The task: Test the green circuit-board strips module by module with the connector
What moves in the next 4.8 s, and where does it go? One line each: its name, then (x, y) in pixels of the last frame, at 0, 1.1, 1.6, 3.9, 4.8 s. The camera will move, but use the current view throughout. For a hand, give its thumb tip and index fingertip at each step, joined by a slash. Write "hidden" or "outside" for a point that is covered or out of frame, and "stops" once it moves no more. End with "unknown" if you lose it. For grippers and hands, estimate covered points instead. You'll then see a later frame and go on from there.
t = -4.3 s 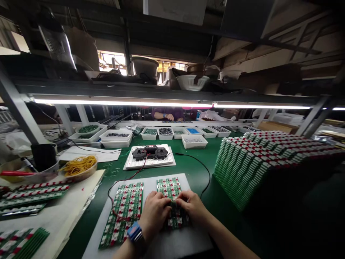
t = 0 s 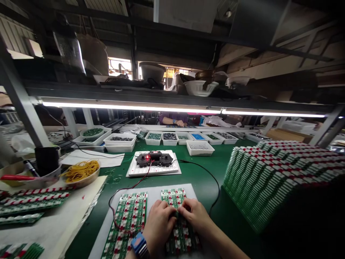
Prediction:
left hand: (173, 217)/(177, 213) (173, 215)/(177, 213) (172, 210)/(176, 205) (151, 232)/(155, 234) (171, 211)/(175, 206)
right hand: (179, 207)/(183, 214) (182, 208)/(182, 212) (181, 203)/(180, 207) stops

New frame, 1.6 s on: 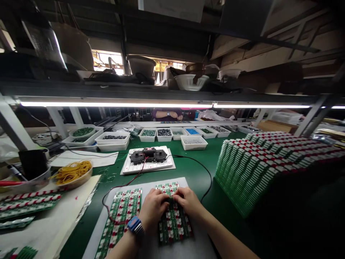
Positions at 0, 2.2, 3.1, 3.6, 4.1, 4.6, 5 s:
left hand: (166, 203)/(170, 199) (145, 226)/(148, 227) (166, 204)/(169, 200) (164, 195)/(168, 192) (166, 197)/(168, 194) stops
right hand: (175, 196)/(174, 200) (174, 195)/(174, 200) (175, 198)/(173, 200) (174, 191)/(172, 194) (173, 192)/(173, 195) (169, 191)/(172, 194) (174, 191)/(172, 194)

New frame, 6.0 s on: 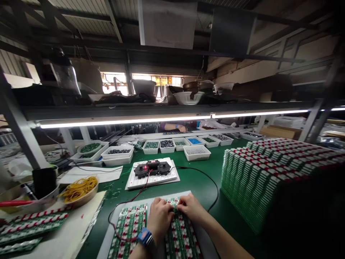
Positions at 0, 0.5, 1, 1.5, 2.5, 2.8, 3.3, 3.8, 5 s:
small test connector with red and black wires: (175, 208) (174, 202) (174, 205) (173, 203) (174, 204) (174, 204) (174, 203) stops
left hand: (170, 212)/(173, 211) (170, 203)/(172, 202) (171, 207)/(173, 204) (170, 208)/(173, 206) (171, 208)/(172, 205) (170, 207)/(172, 205) (170, 204)/(172, 203) (169, 202)/(172, 199) (171, 202)/(172, 200)
right hand: (180, 208)/(178, 210) (178, 199)/(176, 203) (178, 200)/(177, 205) (174, 200)/(177, 204) (177, 199)/(177, 204) (178, 199)/(177, 204) (178, 198)/(176, 202) (178, 196)/(175, 199) (178, 197)/(177, 199)

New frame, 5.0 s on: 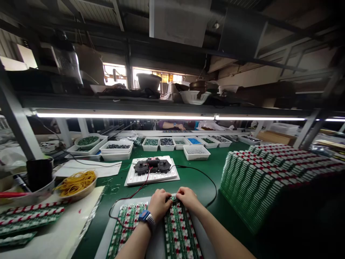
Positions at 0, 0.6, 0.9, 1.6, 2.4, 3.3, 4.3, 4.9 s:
small test connector with red and black wires: (174, 198) (171, 198) (172, 198) (175, 198) (167, 198) stops
left hand: (171, 200)/(172, 198) (171, 200)/(172, 198) (171, 200)/(171, 198) (173, 200)/(174, 197) (164, 200)/(166, 197) stops
right hand: (178, 195)/(176, 197) (174, 194)/(176, 198) (176, 192)/(176, 198) (178, 194)/(177, 198) (172, 195)/(169, 197) (167, 194)/(169, 198) (169, 194)/(168, 198) (171, 195)/(169, 197)

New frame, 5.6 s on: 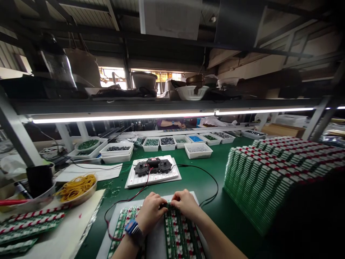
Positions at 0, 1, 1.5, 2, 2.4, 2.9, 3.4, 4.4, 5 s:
small test connector with red and black wires: (169, 205) (168, 205) (169, 205) (169, 207) (170, 211) stops
left hand: (165, 208)/(168, 205) (164, 209)/(167, 209) (166, 209)/(168, 208) (166, 213)/(169, 210) (166, 217)/(169, 214) (166, 217)/(168, 216) (164, 217)/(167, 217) stops
right hand: (173, 202)/(171, 203) (170, 200)/(171, 204) (173, 202)/(171, 205) (173, 207)/(171, 207) (174, 213)/(173, 212) (172, 210)/(172, 212) (171, 209)/(172, 211) (174, 212)/(171, 211) (173, 211)/(171, 209)

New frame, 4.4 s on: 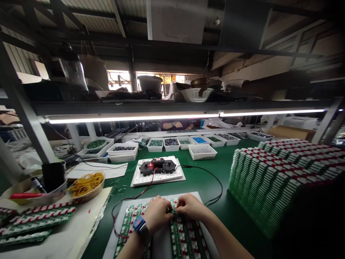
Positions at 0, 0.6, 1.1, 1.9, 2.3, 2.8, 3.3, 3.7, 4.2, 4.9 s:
small test connector with red and black wires: (174, 211) (174, 211) (175, 217) (173, 216) (172, 217) (174, 218) (175, 218) (175, 220) (177, 227) (176, 227)
left hand: (171, 215)/(173, 214) (170, 214)/(170, 215) (171, 223)/(172, 220) (170, 224)/(172, 221) (168, 222)/(171, 221) (169, 222)/(173, 219) (170, 223)/(173, 219) (170, 222)/(173, 219) (171, 231)/(175, 228) (172, 233)/(174, 230)
right hand: (179, 212)/(176, 210) (178, 210)/(176, 209) (180, 221)/(178, 216) (176, 218)/(177, 217) (174, 218)/(176, 216) (178, 215)/(177, 218) (179, 214)/(178, 218) (179, 218)/(177, 218) (181, 227)/(178, 226) (181, 225)/(179, 227)

